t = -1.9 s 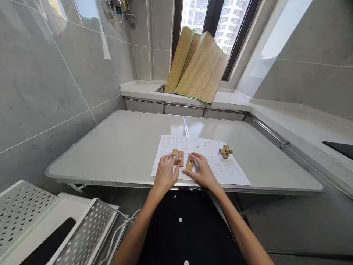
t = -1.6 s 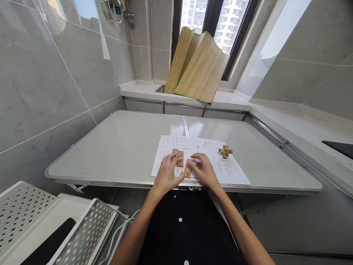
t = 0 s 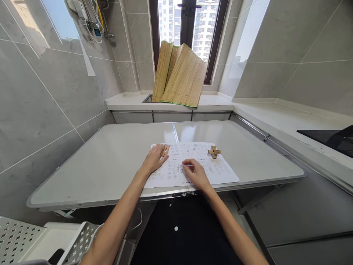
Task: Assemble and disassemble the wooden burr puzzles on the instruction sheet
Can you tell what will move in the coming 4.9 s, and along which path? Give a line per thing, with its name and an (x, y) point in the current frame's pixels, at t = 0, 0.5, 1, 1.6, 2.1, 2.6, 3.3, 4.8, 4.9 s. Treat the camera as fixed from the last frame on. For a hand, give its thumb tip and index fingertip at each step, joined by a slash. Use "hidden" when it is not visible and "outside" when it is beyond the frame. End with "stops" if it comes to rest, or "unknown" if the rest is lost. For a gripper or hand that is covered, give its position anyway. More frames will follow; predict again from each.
pale wooden cross burr puzzle: (214, 152) (216, 151) (203, 153) (175, 159) (176, 164) stops
left hand: (169, 156)/(169, 149) (168, 157)/(169, 155) (168, 157)/(169, 155) (178, 166)/(177, 163) (178, 171)/(180, 161) (179, 173)/(179, 160) (181, 178)/(180, 165) (173, 168)/(168, 169) (174, 171)/(169, 169)
right hand: (184, 165)/(182, 164) (212, 152)/(216, 148) (205, 152)/(207, 153) (179, 163)/(180, 161) (178, 168)/(174, 170) (178, 169)/(181, 168) (182, 165)/(182, 163) (185, 164)/(189, 166) (184, 164)/(188, 166)

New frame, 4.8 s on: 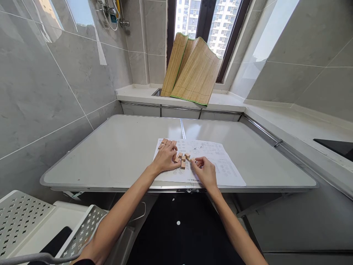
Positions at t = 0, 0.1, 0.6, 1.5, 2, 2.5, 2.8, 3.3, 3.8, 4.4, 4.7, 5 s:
pale wooden cross burr puzzle: (183, 160) (183, 161) (183, 161) (181, 160) (180, 162) (175, 158) (172, 155) (168, 155) (164, 155) stops
left hand: (179, 162)/(174, 163) (180, 165)/(175, 163) (186, 174)/(187, 154) (186, 172)/(185, 155) (185, 167)/(188, 159) (179, 159)/(176, 158) (175, 155)/(174, 151) (174, 156)/(178, 154) (182, 170)/(179, 173) (180, 170)/(176, 174) stops
right hand: (191, 159)/(195, 162) (191, 160)/(194, 162) (191, 162)/(191, 164) (184, 166)/(184, 164) (187, 163)/(187, 160) (189, 164)/(187, 161) (189, 164)/(188, 161) (189, 164)/(187, 163) stops

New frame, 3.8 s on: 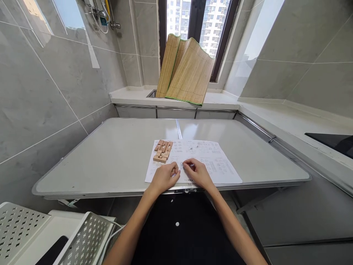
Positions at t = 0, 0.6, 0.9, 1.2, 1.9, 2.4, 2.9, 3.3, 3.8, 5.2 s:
left hand: (179, 171)/(176, 175) (177, 171)/(173, 176) (178, 172)/(173, 176) (177, 172)/(173, 176) (177, 172)/(173, 176) (177, 172)/(173, 176) (177, 172)/(173, 175) (177, 171)/(173, 175) (177, 171)/(173, 176) (171, 153)/(166, 143)

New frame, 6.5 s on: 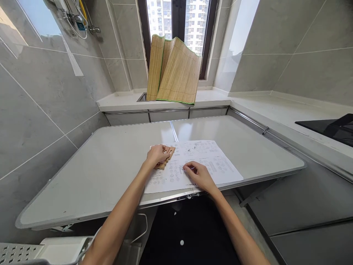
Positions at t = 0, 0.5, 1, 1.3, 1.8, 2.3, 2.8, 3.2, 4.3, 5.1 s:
flat notched wooden puzzle piece: (170, 153) (184, 156) (186, 159) (186, 159) (184, 170) (182, 172) (182, 170) (181, 170) (183, 173) (187, 177)
flat notched wooden puzzle piece: (175, 156) (188, 158) (196, 162) stops
flat slotted wooden puzzle piece: (180, 157) (193, 160) (194, 168) (199, 167) (192, 163) (190, 166) (190, 169) (190, 170) (188, 173) (188, 177)
right hand: (186, 167)/(184, 170) (191, 163)/(189, 164) (190, 173)/(195, 160) (195, 172)/(201, 159) (194, 171)/(193, 156) (191, 177)/(190, 157) (191, 182)/(189, 158) (190, 186)/(189, 158) (188, 190)/(186, 160) (189, 192)/(184, 164)

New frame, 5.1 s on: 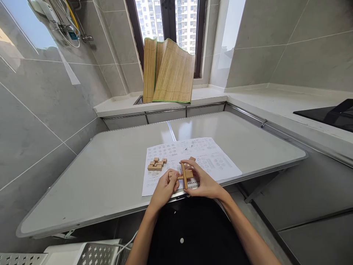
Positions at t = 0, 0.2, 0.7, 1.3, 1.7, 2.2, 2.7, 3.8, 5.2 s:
flat notched wooden puzzle piece: (182, 176) (182, 176) (182, 175) (182, 176) (182, 176) (182, 176) (176, 166) (179, 176) (178, 192)
flat notched wooden puzzle piece: (192, 160) (192, 160) (192, 160) (192, 160) (192, 160) (192, 160) (188, 166) (199, 158) (180, 181)
flat slotted wooden puzzle piece: (184, 176) (185, 176) (184, 176) (184, 176) (184, 176) (185, 176) (175, 166) (180, 178) (170, 191)
left hand: (180, 171)/(180, 179) (180, 171)/(179, 179) (179, 171)/(180, 178) (179, 171)/(180, 179) (179, 171)/(179, 180) (179, 171)/(180, 179) (170, 168)/(173, 171) (173, 169)/(175, 178) (171, 171)/(170, 183)
right hand: (186, 191)/(180, 163) (186, 191)/(181, 163) (185, 192)/(181, 163) (184, 191)/(180, 163) (185, 191)/(180, 163) (185, 191)/(181, 162) (184, 172)/(191, 154) (199, 156)/(195, 157) (182, 171)/(183, 177)

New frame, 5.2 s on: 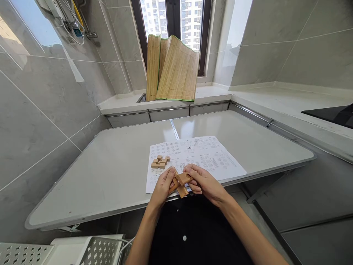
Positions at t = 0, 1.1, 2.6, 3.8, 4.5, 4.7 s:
pale wooden cross burr puzzle: (160, 162) (160, 162) (160, 162) (179, 160) (179, 164) (178, 167)
flat notched wooden puzzle piece: (181, 189) (187, 189) (217, 138) stops
flat notched wooden puzzle piece: (184, 178) (179, 183) (217, 138) stops
flat slotted wooden puzzle piece: (174, 188) (181, 175) (217, 138) stops
left hand: (175, 168)/(174, 180) (176, 167)/(188, 167) (185, 173)/(189, 175) (184, 164)/(180, 151) (185, 171)/(178, 161) (183, 174)/(176, 163)
right hand: (186, 168)/(187, 175) (185, 172)/(185, 177) (212, 153)/(214, 150) (209, 158)/(207, 159) (208, 158)/(206, 160) (207, 159)/(205, 161)

